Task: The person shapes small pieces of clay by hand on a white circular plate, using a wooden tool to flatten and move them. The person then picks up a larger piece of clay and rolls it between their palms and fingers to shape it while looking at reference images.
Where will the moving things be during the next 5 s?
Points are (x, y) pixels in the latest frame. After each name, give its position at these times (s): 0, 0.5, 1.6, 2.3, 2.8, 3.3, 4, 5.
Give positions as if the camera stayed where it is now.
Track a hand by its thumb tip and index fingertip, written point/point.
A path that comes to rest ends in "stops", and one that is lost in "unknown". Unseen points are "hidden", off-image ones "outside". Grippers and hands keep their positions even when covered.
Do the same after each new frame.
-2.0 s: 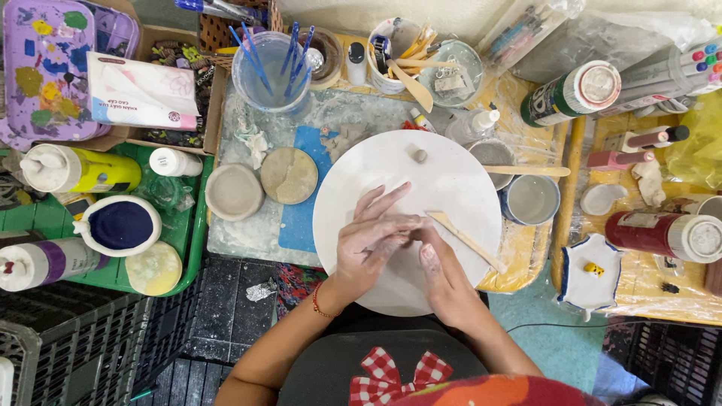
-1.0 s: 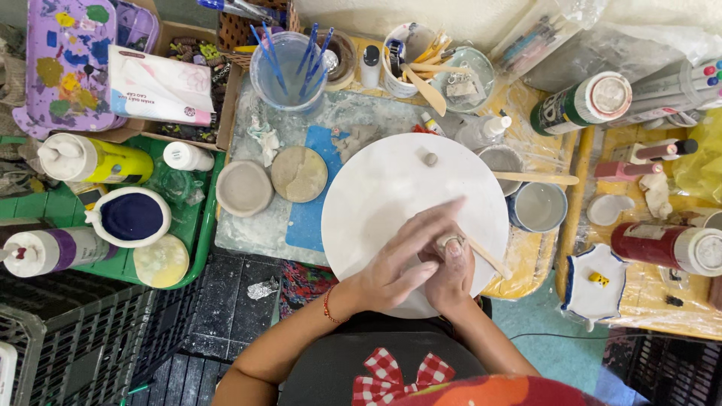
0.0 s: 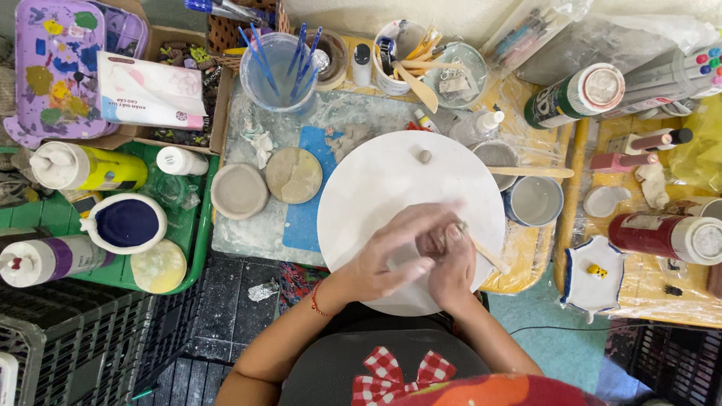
small grey clay piece: (457, 228) hidden (450, 233) (434, 228) (425, 232) (532, 106) hidden hidden
left hand: (430, 266)/(445, 207) (422, 244)/(431, 233) (417, 232)/(432, 196) (436, 235)/(443, 235) (414, 234)/(442, 238) (544, 113)/(552, 85) unknown
right hand: (455, 227)/(439, 242) (470, 254)/(420, 227) (447, 228)/(444, 216) (430, 238)/(456, 208) (433, 237)/(445, 223) (588, 151)/(581, 69) unknown

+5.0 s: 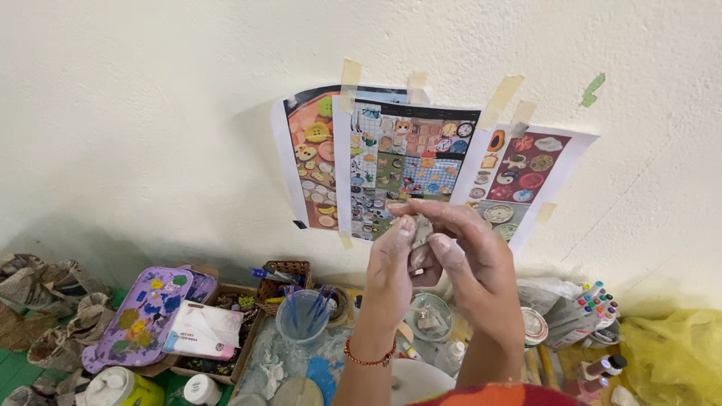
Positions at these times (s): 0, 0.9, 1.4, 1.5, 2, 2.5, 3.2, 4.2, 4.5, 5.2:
small grey clay piece: (421, 231) (416, 234) hidden hidden hidden hidden (326, 249) (323, 250) (322, 250) (396, 217)
left hand: (403, 221)/(423, 249) (402, 222)/(424, 227) (338, 223)/(364, 231) (327, 228)/(360, 233) (355, 212)/(338, 164) (266, 216)/(268, 178) (246, 234)/(251, 180) (285, 220)/(251, 184) (300, 217)/(273, 171) (397, 230)/(392, 211)
right hand: (443, 237)/(425, 210) (420, 243)/(412, 207) (382, 263)/(353, 218) (401, 264)/(361, 218) (355, 249)/(359, 187) (340, 323)/(326, 264) (308, 334)/(337, 246) (303, 319)/(310, 233) (334, 258)/(331, 227) (406, 226)/(411, 207)

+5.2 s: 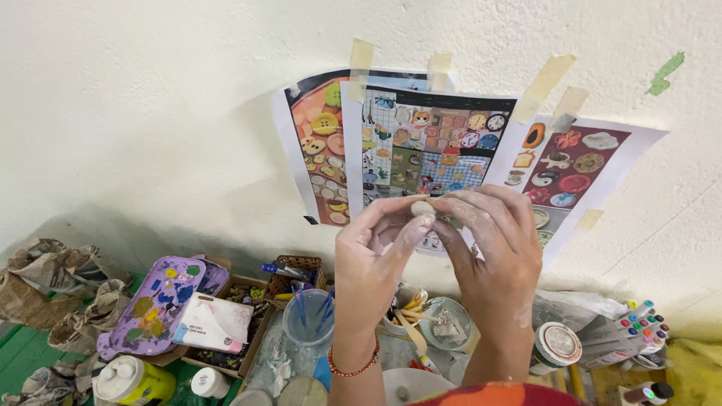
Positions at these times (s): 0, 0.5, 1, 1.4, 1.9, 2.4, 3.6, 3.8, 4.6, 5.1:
small grey clay piece: (423, 210) (443, 207) (431, 212) (424, 204) (405, 196) (402, 193) (398, 204) (408, 207) (361, 205) (331, 204)
small grey clay ball: hidden (463, 208) (455, 208) (449, 208) (428, 198) hidden hidden hidden hidden hidden
left hand: (424, 225)/(419, 203) (436, 218)/(441, 201) (435, 223)/(425, 213) (424, 211)/(427, 203) (410, 204)/(402, 197) (402, 196)/(396, 168) (413, 203)/(406, 194) (418, 205)/(416, 188) (360, 201)/(368, 172) (282, 212)/(322, 189)
right hand: (434, 221)/(442, 199) (459, 216)/(466, 197) (440, 225)/(450, 201) (448, 221)/(442, 192) (433, 210)/(422, 177) (415, 203)/(414, 178) (604, 221)/(594, 204) (603, 218)/(593, 200) (463, 204)/(433, 226) (372, 228)/(359, 206)

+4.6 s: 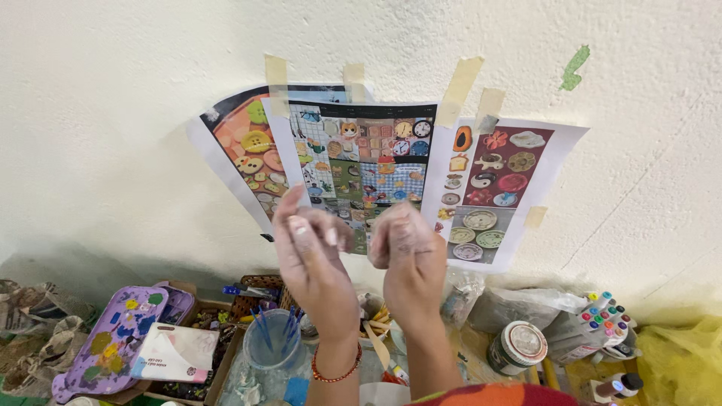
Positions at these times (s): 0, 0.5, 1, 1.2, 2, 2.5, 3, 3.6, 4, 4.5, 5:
small grey clay piece: (303, 226) (274, 228) (260, 233) (268, 235) (253, 249) (244, 259) (247, 253) (250, 246) (252, 242) (261, 246) (249, 233)
left hand: (297, 223)/(303, 193) (222, 242)/(261, 214) (211, 237)/(248, 219) (221, 243)/(253, 230) (205, 262)/(227, 246) (223, 264)/(233, 254) (216, 248)/(234, 240) (214, 244)/(231, 235) (230, 252)/(246, 241) (240, 257)/(250, 241) (226, 238)/(236, 225)
right hand: (403, 216)/(378, 239) (309, 251)/(295, 230) (283, 331)/(259, 286) (273, 322)/(264, 278) (274, 377)/(264, 310) (277, 329)/(278, 281) (270, 362)/(267, 293) (271, 346)/(274, 284) (266, 353)/(262, 288) (270, 313)/(273, 254) (295, 332)/(286, 279)

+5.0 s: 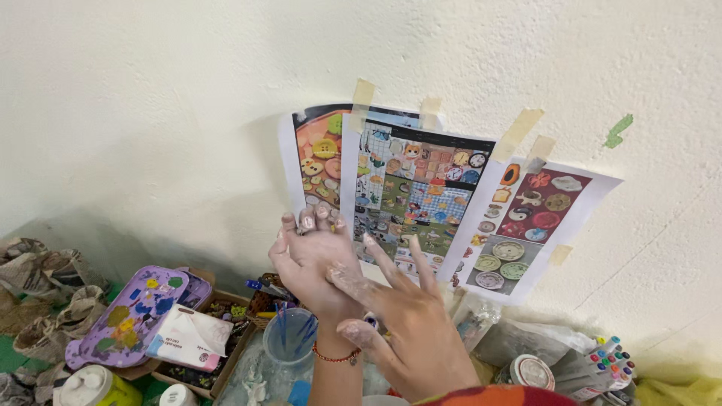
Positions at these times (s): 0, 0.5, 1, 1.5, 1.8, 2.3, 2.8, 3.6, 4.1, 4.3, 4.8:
small grey clay piece: (302, 229) (314, 230) (350, 245) (388, 261) (388, 258) hidden hidden hidden (359, 252) hidden hidden
small grey clay ball: (332, 274) hidden hidden hidden hidden (428, 267) (387, 267) hidden hidden hidden hidden
left hand: (281, 230)/(294, 219) (296, 231)/(304, 216) (345, 222)/(357, 225) (417, 253)/(426, 246) (420, 254)/(425, 237) (410, 266)/(424, 279) (374, 265)/(390, 263) (377, 256)/(393, 253) (391, 246)/(391, 249) (364, 236)/(375, 249) (359, 239)/(371, 256)
right hand: (342, 323)/(336, 275) (339, 305)/(332, 285) (394, 260)/(416, 233) (423, 258)/(452, 233) (423, 250)/(433, 231) (413, 275)/(425, 249) (380, 275)/(392, 249) (379, 259)/(388, 242) (385, 252)/(398, 236) (363, 251)/(368, 229) (363, 248)/(381, 242)

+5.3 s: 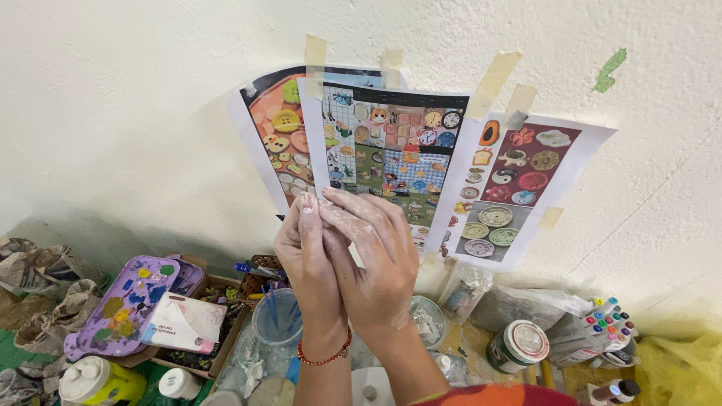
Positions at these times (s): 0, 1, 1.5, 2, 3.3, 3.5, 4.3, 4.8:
small grey clay ball: hidden hidden (338, 217) (330, 223) (304, 210) (299, 207) hidden hidden
left hand: (308, 203)/(332, 219) (294, 201)/(324, 186) (291, 207)/(318, 193) (286, 211)/(311, 202) (279, 217)/(272, 181) (279, 223)/(254, 193) outside/(349, 403) outside
right hand: (323, 229)/(328, 204) (338, 217)/(342, 207) (331, 221)/(341, 210) (321, 231)/(337, 218) (310, 237)/(313, 232) (298, 227)/(296, 202) outside outside

